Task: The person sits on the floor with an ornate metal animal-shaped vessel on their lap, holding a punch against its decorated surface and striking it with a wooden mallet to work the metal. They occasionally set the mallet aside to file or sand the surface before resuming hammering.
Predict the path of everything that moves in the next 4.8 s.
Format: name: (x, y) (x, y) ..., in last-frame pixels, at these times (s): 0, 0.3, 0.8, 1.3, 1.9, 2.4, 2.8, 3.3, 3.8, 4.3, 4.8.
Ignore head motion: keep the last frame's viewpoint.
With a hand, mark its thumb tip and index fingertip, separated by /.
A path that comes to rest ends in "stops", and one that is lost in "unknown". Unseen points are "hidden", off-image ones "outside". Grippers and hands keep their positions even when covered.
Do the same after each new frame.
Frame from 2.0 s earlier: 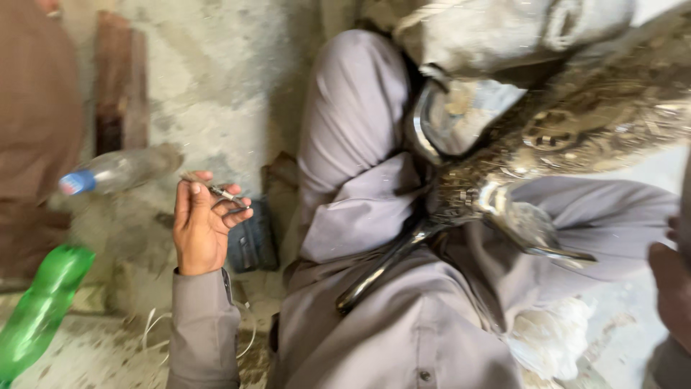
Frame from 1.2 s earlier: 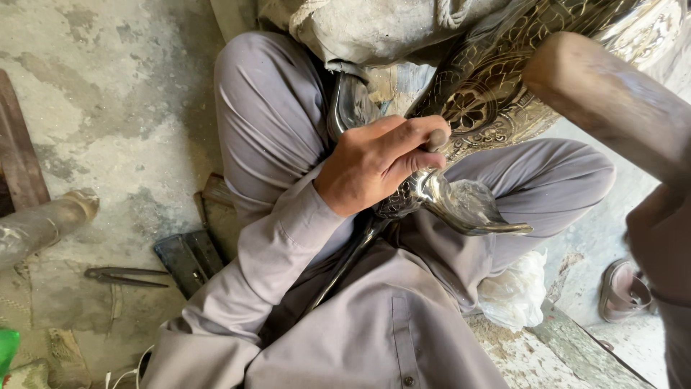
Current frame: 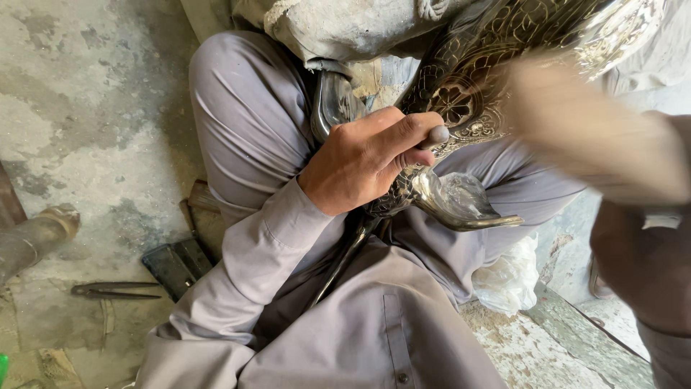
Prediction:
wooden mallet stick: (599, 135) (544, 150) (580, 152) (588, 112) (570, 135) (684, 119) (554, 131) (574, 135) (607, 135) (592, 72) (500, 86)
small punch with black band: (434, 138) (429, 144) (439, 139) (426, 134) (439, 138) (446, 136) (439, 138) (443, 136) (382, 96) (430, 126) (429, 123)
left hand: (436, 156)/(445, 113) (437, 157)/(448, 115) (440, 154)/(448, 126) (429, 155)/(435, 118) (437, 157)/(448, 119) (438, 158)/(453, 106) (439, 157)/(455, 110) (438, 158)/(453, 112) (403, 128)/(392, 97) (432, 158)/(438, 115) (434, 155)/(440, 108)
right hand: (639, 193)/(645, 135) (637, 202)/(646, 146) (629, 203)/(641, 159) (679, 176)/(674, 129) (631, 176)/(626, 128) (620, 169)/(658, 110) (628, 152)/(643, 121) (625, 181)/(645, 151) (631, 199)/(650, 177) (664, 145)/(676, 102) (587, 127)/(610, 70)

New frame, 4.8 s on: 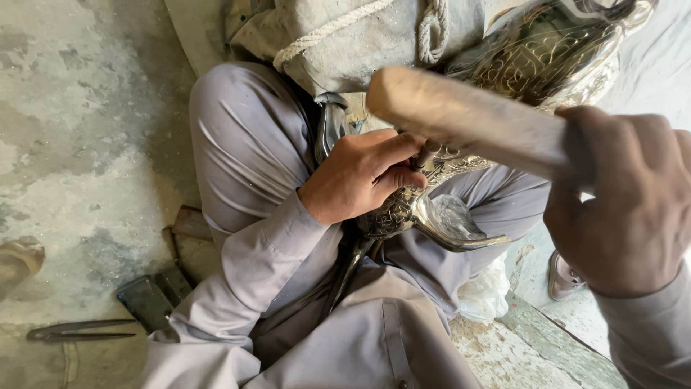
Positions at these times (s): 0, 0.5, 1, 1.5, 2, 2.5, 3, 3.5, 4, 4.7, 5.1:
wooden mallet stick: (486, 124) (546, 102) (518, 112) (487, 148) (514, 147) (498, 124) (614, 102) (573, 194) (560, 164) (558, 112) (457, 79)
small punch with black band: (424, 155) (427, 153) (424, 154) (419, 161) (417, 159) (413, 150) (339, 122) (141, 222) (169, 236) (391, 144) (395, 146)
left hand: (429, 183)/(435, 143) (427, 183)/(435, 143) (425, 181)/(430, 145) (424, 184)/(425, 152) (427, 183)/(427, 150) (422, 177)/(417, 145) (362, 144)/(351, 130) (162, 205)/(137, 201) (185, 223)/(168, 216) (408, 175)/(399, 149) (409, 177)/(399, 153)
right hand: (558, 162)/(577, 118) (542, 151)/(577, 116) (551, 191)/(569, 142) (571, 199)/(587, 160) (593, 190)/(601, 164) (575, 171)/(577, 145) (612, 187)/(624, 170) (548, 200)/(552, 192) (519, 187)/(526, 178) (537, 187)/(573, 147) (530, 156)/(537, 95)

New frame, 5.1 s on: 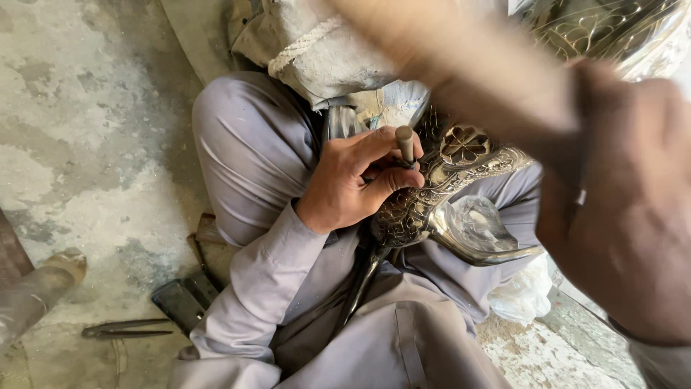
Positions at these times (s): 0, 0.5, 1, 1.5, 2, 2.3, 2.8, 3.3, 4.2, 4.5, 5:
wooden mallet stick: (475, 70) (442, 82) (453, 102) (463, 64) (627, 74) (622, 207) (563, 191) (597, 150) (671, 128) (609, 131) (592, 117)
small punch with black band: (407, 148) (401, 152) (401, 152) (401, 152) (280, 133) (127, 216) (135, 242) (141, 243) (153, 246) stops
small punch with tan handle: hidden hidden hidden hidden hidden hidden hidden (157, 240) (387, 166) (394, 178) (414, 185)
left hand: (424, 183)/(412, 156) (417, 181)/(411, 149) (417, 182)/(411, 155) (419, 179)/(409, 152) (312, 144)/(297, 131) (144, 201)/(126, 202) (170, 237)/(133, 227) (159, 229)/(145, 228) (411, 185)/(393, 150) (419, 189)/(407, 158) (430, 197)/(420, 180)
right hand: (568, 157)/(576, 85) (566, 159)/(553, 81) (583, 161)/(579, 76) (582, 140)/(580, 58) (617, 186)/(639, 155) (597, 210)/(632, 180) (542, 196)/(550, 181) (540, 200)/(554, 176) (616, 197)/(664, 175) (643, 184)/outside (642, 193)/(684, 122)

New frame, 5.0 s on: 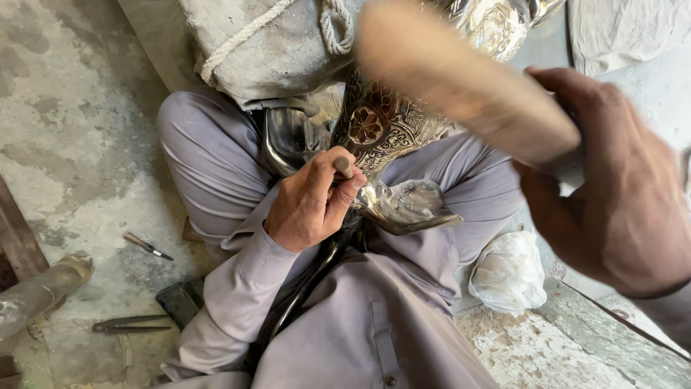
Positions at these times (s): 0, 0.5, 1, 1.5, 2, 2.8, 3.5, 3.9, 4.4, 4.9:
wooden mallet stick: (475, 89) (440, 82) (443, 59) (420, 63) (407, 100) (401, 90) (468, 111) (493, 73) (389, 102) (403, 142)
small punch with tan handle: (344, 169) (338, 163) (337, 157) (338, 157) (336, 157) (334, 157) (270, 140) (343, 154) (356, 154) (353, 164)
left hand: (362, 178)/(348, 163) (357, 175)/(347, 150) (354, 170)/(343, 156) (356, 169)/(342, 157) (353, 170)/(342, 152) (350, 170)/(340, 152) (294, 143)/(275, 128) (361, 176)/(347, 144) (366, 179)/(354, 143) (365, 180)/(359, 134)
right hand: (535, 153)/(545, 82) (514, 149)/(506, 73) (511, 123)/(497, 39) (515, 119)/(496, 45) (519, 112)/(482, 57) (513, 132)/(482, 63) (521, 175)/(543, 135) (495, 164)/(528, 122) (454, 172)/(484, 116) (488, 176)/(501, 143)

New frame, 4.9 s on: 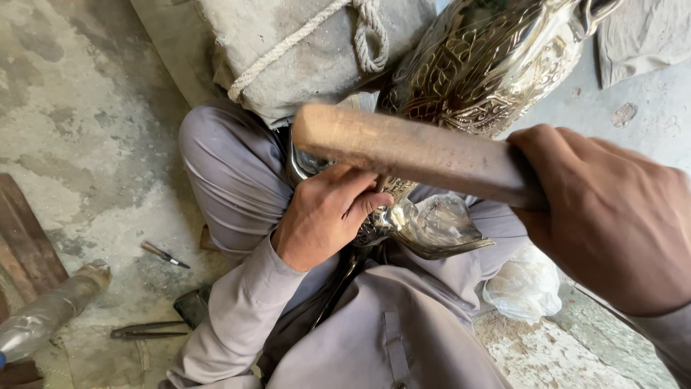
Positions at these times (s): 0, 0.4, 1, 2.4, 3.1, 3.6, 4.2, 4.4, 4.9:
wooden mallet stick: (426, 157) (420, 143) (427, 146) (463, 135) (477, 83) (405, 101) (392, 100) (396, 100) (425, 141)
small punch with tan handle: (380, 184) (384, 179) (384, 179) (404, 171) (374, 162) (381, 165) (380, 167) (380, 168) (383, 174)
left hand: (391, 199)/(388, 154) (390, 202)/(386, 162) (390, 200)/(386, 164) (400, 200)/(405, 162) (386, 193)/(375, 163) (389, 198)/(381, 164) (387, 197)/(376, 172) (387, 198)/(377, 173) (388, 200)/(382, 173)
right hand: (515, 194)/(530, 161) (506, 193)/(524, 161) (515, 193)/(531, 162) (525, 208)/(553, 167) (501, 198)/(546, 100) (516, 190)/(501, 92) (507, 182)/(498, 92) (513, 181)/(500, 101) (548, 198)/(521, 121)

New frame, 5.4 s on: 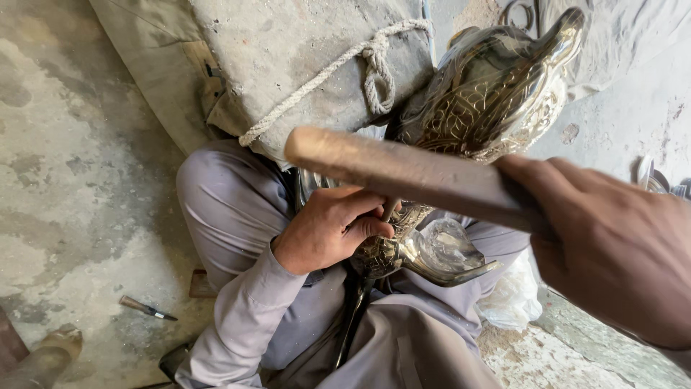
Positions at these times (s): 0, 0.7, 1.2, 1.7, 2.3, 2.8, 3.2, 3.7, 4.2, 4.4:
wooden mallet stick: (426, 178) (430, 139) (431, 147) (434, 175) (499, 114) (427, 129) (425, 163) (416, 134) (441, 111) (460, 112)
small punch with tan handle: (389, 210) (392, 205) (393, 203) (394, 207) (385, 192) (383, 192) (384, 198) (386, 194) stops
right hand: (540, 222)/(524, 174) (533, 232)/(533, 160) (532, 235)/(538, 159) (539, 235)/(534, 169) (499, 219)/(530, 179) (501, 203)/(520, 155) (494, 213)/(501, 173) (501, 206)/(524, 158) (492, 218)/(518, 170) (495, 209)/(535, 164)

